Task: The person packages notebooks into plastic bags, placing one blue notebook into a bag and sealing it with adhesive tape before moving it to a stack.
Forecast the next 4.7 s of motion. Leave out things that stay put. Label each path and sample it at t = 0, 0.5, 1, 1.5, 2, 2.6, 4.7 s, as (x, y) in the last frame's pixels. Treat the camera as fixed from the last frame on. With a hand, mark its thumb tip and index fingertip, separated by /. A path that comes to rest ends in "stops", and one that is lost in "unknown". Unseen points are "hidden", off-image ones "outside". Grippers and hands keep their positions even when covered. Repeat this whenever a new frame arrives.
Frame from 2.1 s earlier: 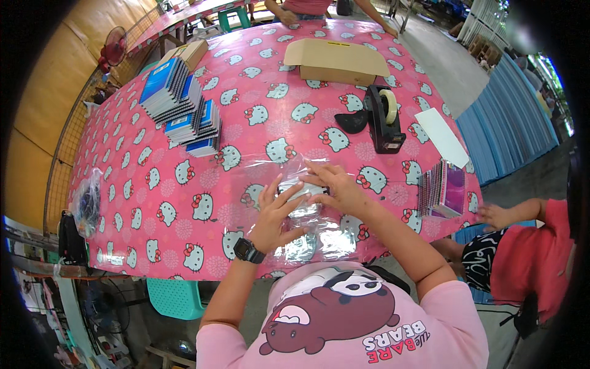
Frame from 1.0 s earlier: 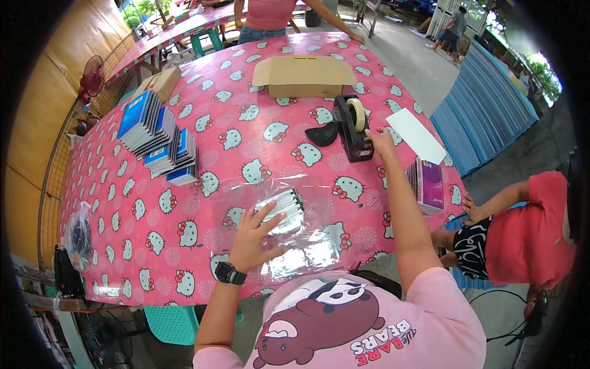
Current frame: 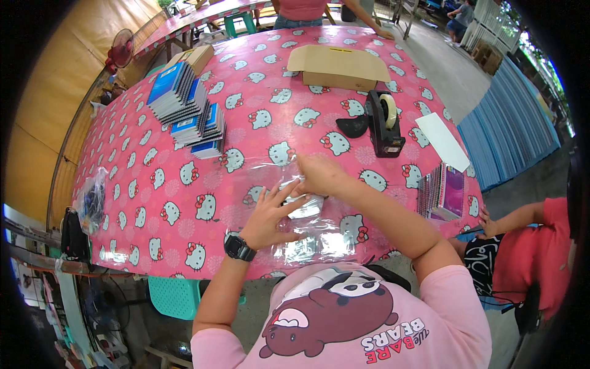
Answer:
left hand: (300, 237)/(309, 199) (299, 213)/(302, 195) (289, 189)/(281, 166) (310, 199)/(306, 173) (299, 212)/(300, 198) (298, 197)/(275, 174) (319, 224)/(312, 195)
right hand: (293, 191)/(300, 168) (311, 216)/(305, 194) (314, 172)/(317, 154) (321, 207)/(309, 166) (311, 210)/(308, 186) (307, 200)/(310, 183) (403, 147)/(410, 143)

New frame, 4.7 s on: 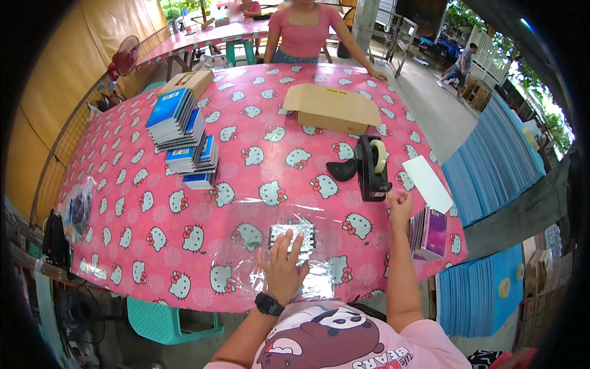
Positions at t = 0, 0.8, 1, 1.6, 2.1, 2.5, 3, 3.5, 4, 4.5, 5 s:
plastic-wrapped bundle of purple spiral notebooks: (292, 242) (293, 238) (294, 237) (305, 221) (293, 242) (293, 236) stops
strip of clear tape: (388, 199) (279, 216) (284, 219) hidden hidden hidden hidden hidden hidden hidden hidden
left hand: (305, 264)/(300, 237) (303, 267)/(300, 234) (307, 266)/(298, 232) (303, 243)/(276, 207) (296, 260)/(275, 213) (294, 261)/(273, 213) (281, 221)/(282, 190) (297, 237)/(292, 224) (270, 242)/(269, 238) (276, 264)/(286, 238) (276, 268)/(289, 239)
right hand: (388, 191)/(395, 187) (287, 234)/(276, 212) (286, 225)/(283, 215) (325, 253)/(318, 237) (311, 246)/(308, 200) (310, 254)/(305, 217) (309, 209)/(301, 188) (334, 214)/(331, 197) (305, 240)/(300, 216) (302, 245)/(297, 209) (301, 246)/(298, 203)

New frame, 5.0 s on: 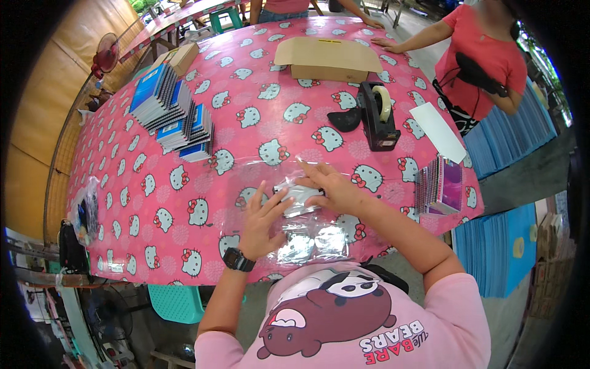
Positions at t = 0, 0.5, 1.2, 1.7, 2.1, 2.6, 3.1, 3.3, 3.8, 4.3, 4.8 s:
strip of clear tape: hidden hidden (394, 145) (307, 167) (296, 175) hidden hidden hidden hidden hidden hidden
left hand: (284, 232)/(294, 199) (288, 235)/(306, 203) (288, 232)/(305, 203) (291, 234)/(306, 202) (292, 238)/(308, 202) (299, 221)/(298, 199) (287, 194)/(282, 182) (294, 185)/(292, 175) (292, 196)/(289, 180) (296, 221)/(294, 192) (294, 221)/(291, 190)
right hand: (307, 205)/(298, 158) (326, 167)/(325, 148) (390, 142)/(399, 140) (306, 173)/(309, 160) (295, 194)/(299, 170) (309, 219)/(304, 202) (293, 174)/(289, 148) (309, 176)/(306, 151) (298, 193)/(292, 171) (303, 224)/(297, 195) (304, 215)/(302, 185)

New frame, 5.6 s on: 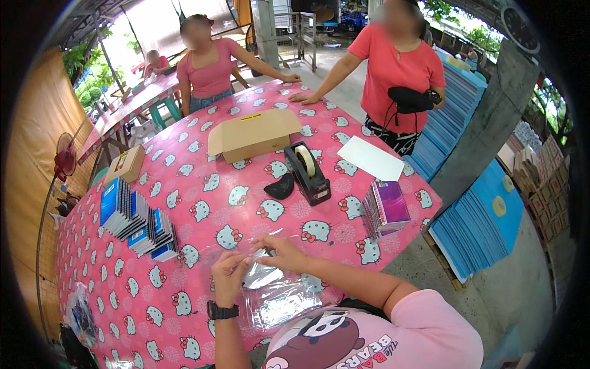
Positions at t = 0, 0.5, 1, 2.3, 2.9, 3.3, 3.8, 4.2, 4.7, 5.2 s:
strip of clear tape: hidden hidden hidden hidden hidden hidden (319, 172) (306, 217) (245, 250) (250, 249)
left hand: (249, 265)/(245, 257) (240, 260)/(235, 253) (243, 271)/(237, 264) (251, 271)/(224, 256) (239, 268)/(215, 254) (280, 289)/(260, 267) (280, 287)/(260, 265) (282, 287)/(261, 265) (282, 289)/(264, 261) (278, 289)/(265, 256)
right hand: (258, 262)/(252, 243) (253, 261)/(249, 247) (251, 261)/(249, 255) (260, 273)/(259, 260) (251, 266)/(246, 246) (262, 240)/(258, 232) (318, 175)/(323, 167) (301, 208)/(301, 205) (256, 263)/(240, 246) (256, 260)/(249, 254)

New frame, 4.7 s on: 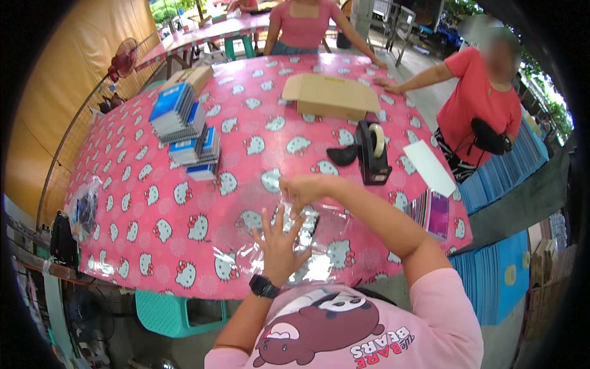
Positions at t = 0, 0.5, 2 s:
plastic-wrapped bundle of purple spiral notebooks: (295, 226) (292, 222) (430, 215)
left hand: (306, 251)/(303, 216) (302, 249)/(306, 212) (429, 218)/(405, 206)
right hand: (292, 216)/(282, 193) (292, 213)/(286, 205) (442, 207)/(445, 202)

